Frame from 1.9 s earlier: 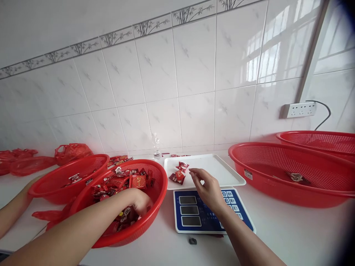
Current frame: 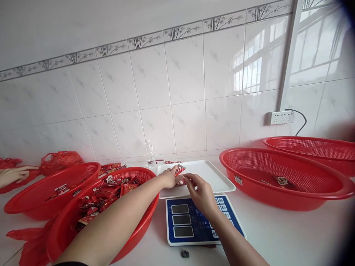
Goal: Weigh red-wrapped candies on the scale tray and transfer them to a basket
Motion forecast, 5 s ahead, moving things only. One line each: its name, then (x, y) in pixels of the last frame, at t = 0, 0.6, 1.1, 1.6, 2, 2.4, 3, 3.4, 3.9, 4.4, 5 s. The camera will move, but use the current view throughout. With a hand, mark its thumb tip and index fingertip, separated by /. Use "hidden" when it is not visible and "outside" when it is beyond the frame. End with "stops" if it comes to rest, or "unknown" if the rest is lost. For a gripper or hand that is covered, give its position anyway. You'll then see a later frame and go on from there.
dark red candy packet: (180, 182) (180, 182) (180, 182) (180, 182) (180, 182) (180, 182) (173, 184) (172, 180) (171, 177) stops
red and white candy: (180, 169) (180, 171) (180, 171) (183, 177) (184, 169) (173, 159) hidden hidden hidden hidden hidden
small orange-red candy: hidden hidden hidden hidden hidden (178, 176) (178, 177) (181, 177) (178, 171) (163, 158) (76, 169)
left hand: (185, 175)/(177, 166) (143, 209)/(143, 204) (155, 178)/(157, 177) (189, 188)/(188, 172) (187, 177)/(187, 167) (174, 167)/(178, 160) (172, 193)/(183, 178) (176, 185)/(181, 180) (177, 175)/(179, 172) (164, 163)/(164, 159) (82, 173)/(80, 171)

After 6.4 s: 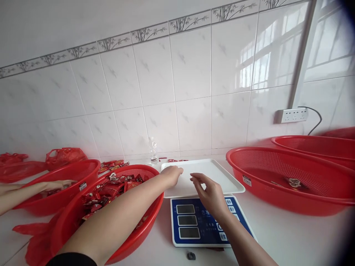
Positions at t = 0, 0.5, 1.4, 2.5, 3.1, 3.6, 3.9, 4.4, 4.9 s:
large flat red packet: (133, 189) (133, 189) (133, 189) (133, 189) (133, 189) (133, 189) (137, 191) (134, 206) (150, 176)
left hand: (175, 178)/(182, 175) (103, 159)/(116, 153) (135, 230)/(143, 222) (180, 175)/(180, 164) (110, 247)/(127, 219) (148, 202)/(148, 191) (142, 190)/(139, 185) (146, 195)/(140, 195) (151, 166)/(148, 158)

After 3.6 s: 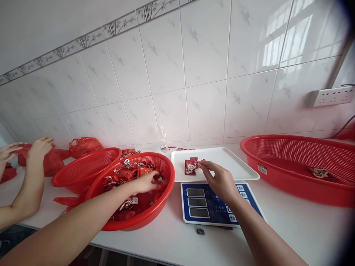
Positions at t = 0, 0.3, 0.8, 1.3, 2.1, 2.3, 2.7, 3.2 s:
large flat red packet: (144, 171) (148, 175) (147, 187) (161, 162) (181, 164) (186, 164) (183, 162) (183, 162)
left hand: (159, 184)/(159, 175) (153, 175)/(150, 170) (158, 179)/(152, 178) (161, 153)/(158, 146) (204, 174)/(203, 163) (192, 161)/(191, 154) (158, 192)/(160, 181) (155, 190)/(161, 182)
right hand: (203, 166)/(198, 164) (202, 166)/(198, 165) (201, 167)/(197, 165) (202, 167)/(197, 165) (209, 162)/(205, 160) (210, 162)/(205, 160) (207, 163)/(203, 161) (207, 164)/(202, 162)

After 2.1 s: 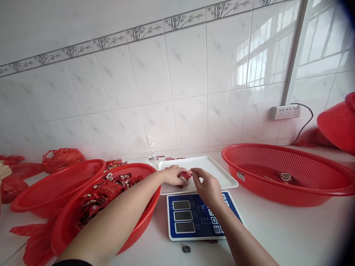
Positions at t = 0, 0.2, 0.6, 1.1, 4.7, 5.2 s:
left hand: (189, 185)/(189, 173) (178, 172)/(177, 165) (143, 208)/(147, 195) (140, 206)/(147, 196) unknown

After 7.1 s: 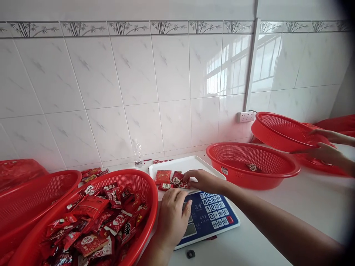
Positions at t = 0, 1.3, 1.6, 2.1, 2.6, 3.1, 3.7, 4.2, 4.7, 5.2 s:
large flat red packet: (163, 177) (161, 177) (165, 169) (183, 157) hidden hidden hidden hidden hidden hidden
left hand: (188, 200)/(190, 195) (198, 208)/(201, 208) (198, 209)/(203, 210) (198, 209)/(203, 209) (200, 211)/(205, 212) (203, 213)/(206, 216) (206, 216)/(207, 218) (208, 219)/(210, 219) (209, 220)/(211, 222) (222, 260)/(223, 257)
right hand: (190, 183)/(183, 183) (163, 185)/(158, 177) (164, 171)/(164, 169) (178, 150)/(180, 153) unknown

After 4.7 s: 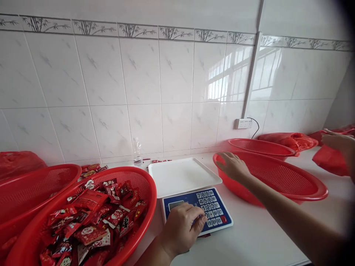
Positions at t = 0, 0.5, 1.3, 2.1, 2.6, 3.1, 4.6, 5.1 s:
small orange and gold candy: hidden hidden hidden hidden (132, 173) (175, 180) stops
left hand: (204, 217)/(206, 219) (214, 251)/(216, 249) unknown
right hand: (217, 161)/(216, 155) (179, 183)/(176, 176) (183, 182)/(178, 178) stops

